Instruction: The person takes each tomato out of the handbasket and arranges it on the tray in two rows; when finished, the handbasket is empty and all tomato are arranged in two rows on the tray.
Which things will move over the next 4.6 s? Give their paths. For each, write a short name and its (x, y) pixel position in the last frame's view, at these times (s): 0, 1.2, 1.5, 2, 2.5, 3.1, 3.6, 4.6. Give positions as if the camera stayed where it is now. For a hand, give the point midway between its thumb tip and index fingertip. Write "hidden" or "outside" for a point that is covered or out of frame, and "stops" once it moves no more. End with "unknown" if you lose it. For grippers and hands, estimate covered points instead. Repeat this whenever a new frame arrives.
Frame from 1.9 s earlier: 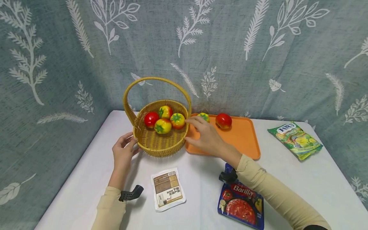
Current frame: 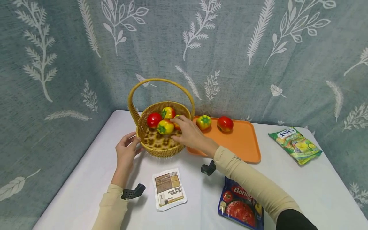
yellow-red tomato with green stem: (166, 127) (164, 127) (164, 128) (163, 131) (163, 131) (166, 131) (170, 132) (183, 137)
right hand: (166, 129) (159, 128) (159, 128) (158, 131) (157, 131) (160, 130) (165, 131) (177, 138)

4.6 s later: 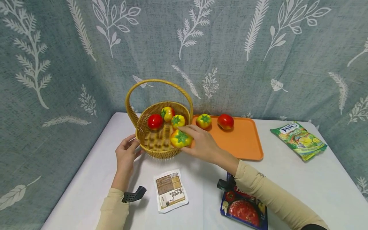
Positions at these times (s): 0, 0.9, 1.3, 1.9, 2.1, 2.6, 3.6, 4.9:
yellow-red tomato with green stem: (181, 138) (195, 140) (206, 137) (219, 136) (223, 135) (232, 133) (248, 127) (248, 126)
right hand: (175, 138) (189, 140) (200, 138) (212, 136) (217, 135) (227, 134) (242, 126) (242, 125)

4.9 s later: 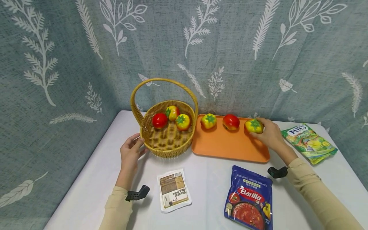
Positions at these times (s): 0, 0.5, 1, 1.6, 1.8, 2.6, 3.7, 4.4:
right hand: (248, 126) (247, 125) (248, 125) (249, 125) (248, 124) (241, 125) (217, 129) (206, 131)

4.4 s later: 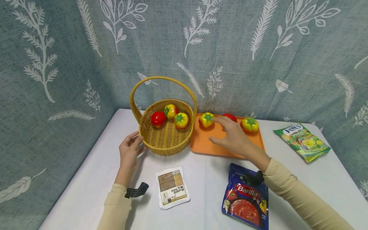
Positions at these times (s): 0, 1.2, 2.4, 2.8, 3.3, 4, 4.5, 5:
yellow-red tomato with green stem: (181, 120) (181, 120) (181, 122) (180, 121) (179, 121) (177, 122) (174, 124) (172, 126)
right hand: (205, 129) (184, 130) (172, 123) (170, 120) (170, 119) (170, 123) (168, 125) (165, 125)

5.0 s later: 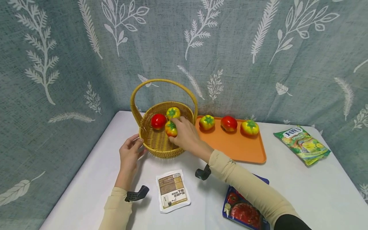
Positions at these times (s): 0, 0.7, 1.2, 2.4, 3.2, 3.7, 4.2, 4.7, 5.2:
yellow-red tomato with green stem: (172, 128) (172, 133) (177, 135) (200, 132) (208, 136) (206, 139) (206, 139) (203, 138) (203, 138)
right hand: (166, 128) (166, 132) (170, 134) (193, 131) (200, 134) (199, 138) stops

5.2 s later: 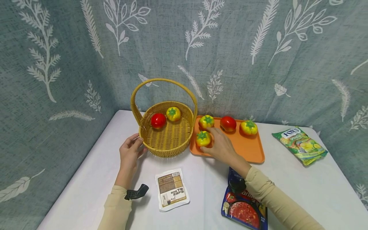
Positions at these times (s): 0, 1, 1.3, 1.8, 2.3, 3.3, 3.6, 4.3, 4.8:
right hand: (198, 138) (182, 130) (178, 126) (174, 125) (167, 122) (165, 115) stops

